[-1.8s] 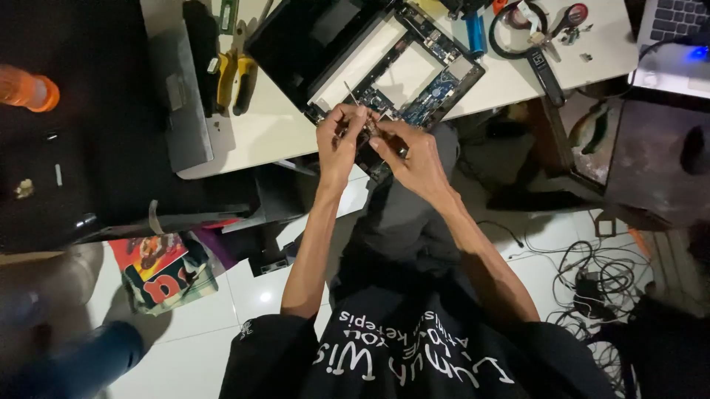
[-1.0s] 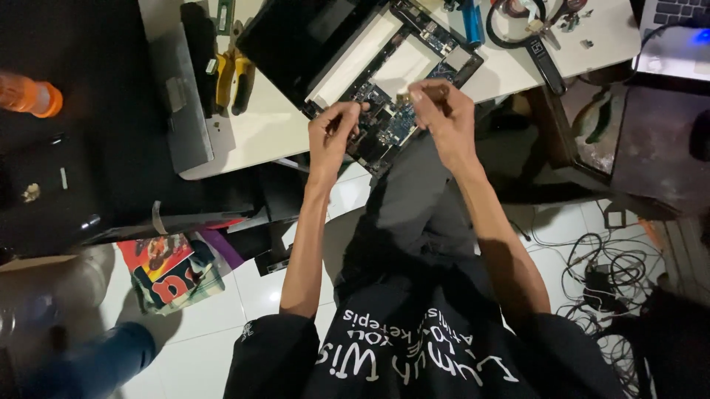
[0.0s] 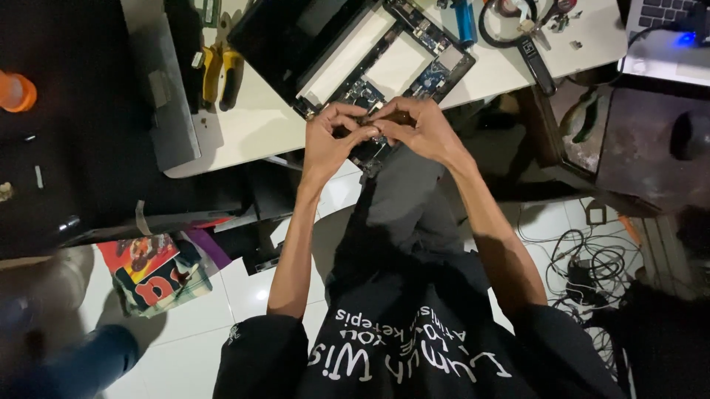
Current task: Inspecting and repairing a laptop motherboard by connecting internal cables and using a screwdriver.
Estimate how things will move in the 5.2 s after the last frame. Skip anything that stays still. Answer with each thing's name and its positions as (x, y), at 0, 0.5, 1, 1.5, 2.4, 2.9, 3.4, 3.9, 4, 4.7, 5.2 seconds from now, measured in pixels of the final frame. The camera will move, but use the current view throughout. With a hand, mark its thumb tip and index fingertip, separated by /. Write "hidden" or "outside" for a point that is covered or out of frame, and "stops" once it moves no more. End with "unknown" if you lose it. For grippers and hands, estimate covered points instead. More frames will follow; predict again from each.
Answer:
small orange-handled screwdriver: (384, 115) (399, 100) (381, 115) (381, 128) (375, 141) stops
left hand: (377, 131)/(366, 113) (300, 112)/(308, 106) (328, 133)/(331, 122) (328, 129)/(331, 124) (332, 138)/(338, 119) stops
right hand: (384, 123)/(376, 120) (403, 105)/(409, 96) (379, 118)/(374, 108) (379, 132)/(374, 126) (378, 150)/(375, 138) stops

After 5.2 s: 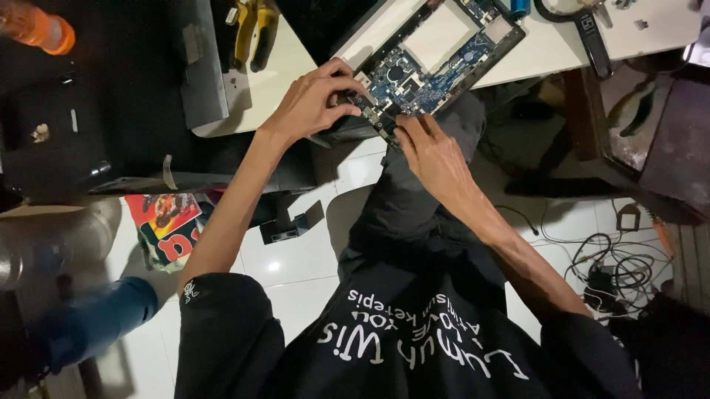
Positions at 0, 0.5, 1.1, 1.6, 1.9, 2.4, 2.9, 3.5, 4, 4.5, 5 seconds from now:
small orange-handled screwdriver: (398, 120) (398, 120) (409, 102) (382, 88) (373, 84) (381, 77) (602, 16) hidden hidden (597, 22) (513, 101)
black magnifying glass: (578, 18) (578, 18) (578, 18) (578, 18) (578, 18) (578, 18) (578, 18) (578, 18) (578, 18) (580, 1) (432, 86)
left hand: (356, 115)/(363, 100) (354, 113)/(362, 97) (354, 111)/(353, 96) (349, 107)/(354, 96) (356, 115)/(344, 91) (353, 117)/(350, 93) (354, 119)/(359, 94) (353, 117)/(357, 91) (355, 119)/(359, 93) (354, 116)/(356, 90) (357, 115)/(345, 88)
right hand: (399, 134)/(400, 122) (398, 135)/(399, 123) (411, 100)/(410, 89) (380, 95)/(375, 84) (382, 99)/(370, 87) (385, 101)/(379, 78) (581, 13)/outside outside outside/(632, 4) (585, 26)/(598, 15) (463, 108)/(473, 84)

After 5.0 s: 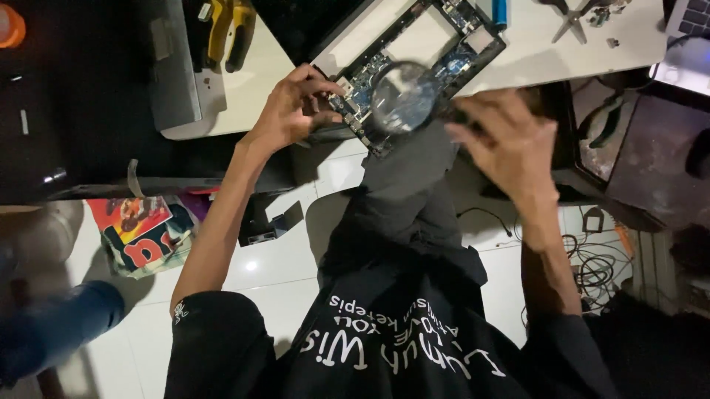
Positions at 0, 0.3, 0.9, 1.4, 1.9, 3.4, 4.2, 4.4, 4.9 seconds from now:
small orange-handled screwdriver: (494, 117) (440, 167) (439, 167) (440, 167) (438, 167) (438, 166) (547, 73) (556, 61) (552, 45)
black magnifying glass: (419, 102) (376, 139) (375, 139) (375, 138) (375, 138) (375, 137) (516, 37) (528, 27) (531, 21)
left hand: (343, 124)/(331, 96) (328, 117)/(344, 98) (328, 115)/(344, 96) (331, 117)/(344, 95) (330, 116)/(345, 95) (329, 118)/(344, 94) (339, 121)/(343, 96) stops
right hand: (448, 122)/(457, 99) (413, 148)/(417, 126) (413, 147)/(415, 125) (415, 146)/(415, 126) (412, 145)/(413, 124) (412, 147)/(414, 125) (522, 70)/(541, 56) (532, 59)/(550, 51) (530, 49)/(551, 37)

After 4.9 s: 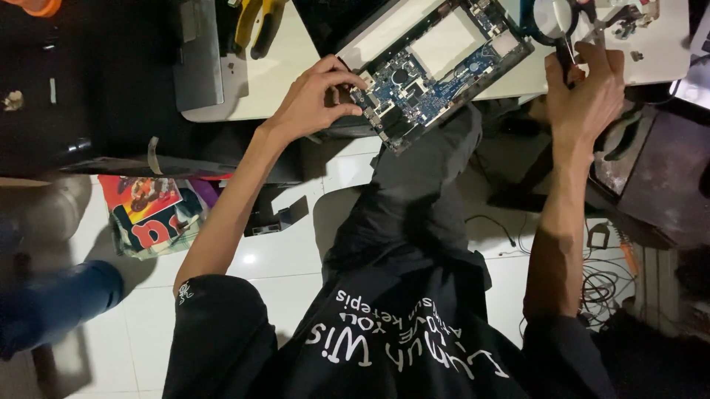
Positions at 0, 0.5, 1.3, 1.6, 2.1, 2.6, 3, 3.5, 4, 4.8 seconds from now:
small orange-handled screwdriver: (575, 57) (423, 109) (388, 92) (388, 106) (391, 106) (397, 100) (395, 102) (395, 103) (397, 103) (411, 130)
right hand: (552, 60)/(575, 49) (413, 106)/(407, 99) (385, 104)/(394, 95) (387, 111)/(389, 102) (390, 110)/(391, 101) (388, 110)/(395, 106) (393, 111)/(394, 114) (389, 110)/(394, 112) (390, 106)/(394, 110) (406, 135)/(403, 123)

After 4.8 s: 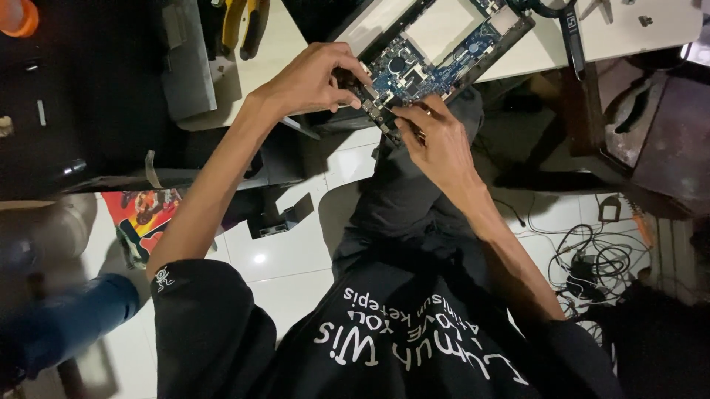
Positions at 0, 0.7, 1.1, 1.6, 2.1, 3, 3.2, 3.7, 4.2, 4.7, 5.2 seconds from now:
small orange-handled screwdriver: (406, 119) (404, 111) (405, 112) (406, 111) (404, 105) (386, 84) (387, 84) (387, 85) (384, 89) (381, 89) (390, 84)
left hand: (353, 109)/(365, 90) (355, 110)/(363, 90) (354, 109)/(364, 90) (353, 112)/(364, 87) (348, 109)/(361, 90) (336, 106)/(356, 84) (348, 104)/(356, 88) (351, 86)/(351, 86) (346, 78)/(349, 66) (346, 76)/(351, 66) (352, 114)/(351, 119)
right hand: (402, 125)/(397, 113) (401, 127)/(396, 115) (396, 124)/(393, 114) (404, 123)/(400, 111) (399, 110)/(404, 100) (390, 98)/(381, 86) (391, 95)/(383, 86) (387, 96)/(383, 87) (386, 97)/(378, 87) (390, 93)/(374, 86) (385, 93)/(386, 83)

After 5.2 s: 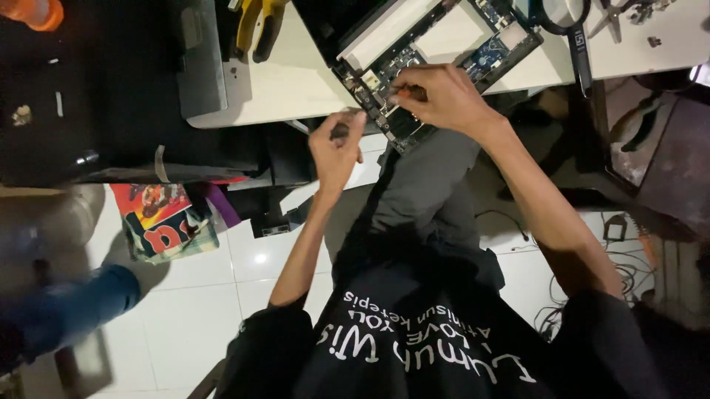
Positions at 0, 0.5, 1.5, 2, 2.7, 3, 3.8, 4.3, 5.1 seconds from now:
opened black laptop with exposed motherboard: (413, 35) (413, 35) (413, 35) (413, 35) (413, 35) (413, 35) (410, 42) (386, 56) (360, 48)
small orange-handled screwdriver: (402, 91) (400, 86) (410, 66) (407, 63) (404, 65) (404, 66) (466, 128) (464, 110) (449, 41)
left hand: (363, 120)/(362, 124) (371, 113)/(365, 105) (369, 111)/(360, 107) (368, 112)/(363, 103) (368, 115)/(361, 102) (368, 116)/(361, 103) (334, 60)/(321, 52) (315, 108)/(314, 106) (382, 152)/(378, 137)
right hand: (396, 100)/(398, 90) (392, 95)/(398, 89) (410, 67)/(402, 72) (405, 66)/(405, 65) (400, 76)/(406, 67) (400, 74)/(403, 67) (451, 122)/(465, 129) (457, 104)/(471, 111) (446, 33)/(449, 34)

